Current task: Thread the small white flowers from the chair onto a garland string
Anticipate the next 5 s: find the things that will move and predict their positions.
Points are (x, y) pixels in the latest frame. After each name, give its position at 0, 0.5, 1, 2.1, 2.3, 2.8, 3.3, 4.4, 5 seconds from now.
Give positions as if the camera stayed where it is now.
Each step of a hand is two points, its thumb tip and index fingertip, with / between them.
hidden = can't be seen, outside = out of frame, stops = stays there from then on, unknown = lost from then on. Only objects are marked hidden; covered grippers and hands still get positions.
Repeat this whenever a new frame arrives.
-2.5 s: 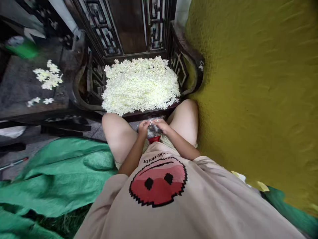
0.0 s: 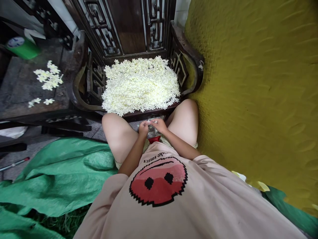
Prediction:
small bunch of white flowers: (150, 122) (156, 117) (149, 121) (151, 122) (151, 122) (150, 122) (151, 121) (154, 124) (154, 124)
left hand: (148, 121)/(148, 123) (140, 120)/(142, 122) (147, 121)/(147, 123) (145, 117)/(147, 123) (152, 121)/(150, 122) (150, 121)/(150, 122) (152, 120)/(151, 122) (156, 124)/(155, 124) (156, 124)/(154, 121)
right hand: (148, 122)/(149, 123) (157, 117)/(156, 118) (151, 121)/(151, 122) (151, 120)/(153, 121) (152, 120)/(153, 121) (150, 121)/(152, 122) (151, 120)/(152, 121) (154, 120)/(153, 121) (152, 122)/(151, 121)

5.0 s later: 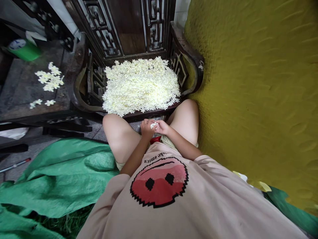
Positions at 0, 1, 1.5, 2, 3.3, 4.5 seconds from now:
small bunch of white flowers: (154, 125) (156, 122) (155, 121) (157, 120) (161, 124) (152, 128)
left hand: (156, 124)/(154, 121) (148, 123)/(147, 123) (148, 121)/(150, 122) (146, 119)/(150, 120) unknown
right hand: (153, 123)/(152, 122) (156, 118)/(153, 117) (156, 117)/(152, 115) (157, 116)/(153, 115) (160, 120)/(157, 120) (152, 119)/(151, 126)

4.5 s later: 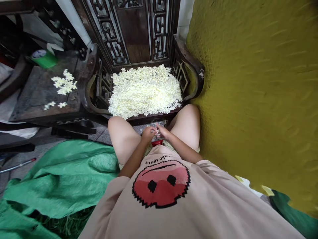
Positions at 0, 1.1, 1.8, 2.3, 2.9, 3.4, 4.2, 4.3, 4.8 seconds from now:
left hand: (156, 131)/(155, 131) (154, 123)/(152, 127) (153, 122)/(152, 123) (154, 125)/(153, 126) (153, 126)/(153, 126) (154, 126)/(154, 127) (154, 126)/(153, 128) stops

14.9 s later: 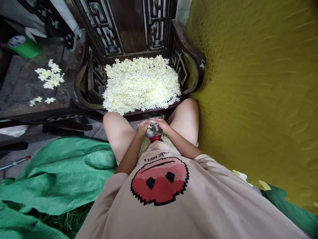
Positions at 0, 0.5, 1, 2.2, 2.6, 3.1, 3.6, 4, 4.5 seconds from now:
left hand: (152, 121)/(150, 122) (152, 122)/(150, 123) (154, 120)/(152, 122) (154, 125)/(155, 125) (155, 125)/(156, 125) (154, 127)/(153, 124) (148, 126)/(149, 127) (152, 128)/(154, 128) (156, 130)/(158, 132)

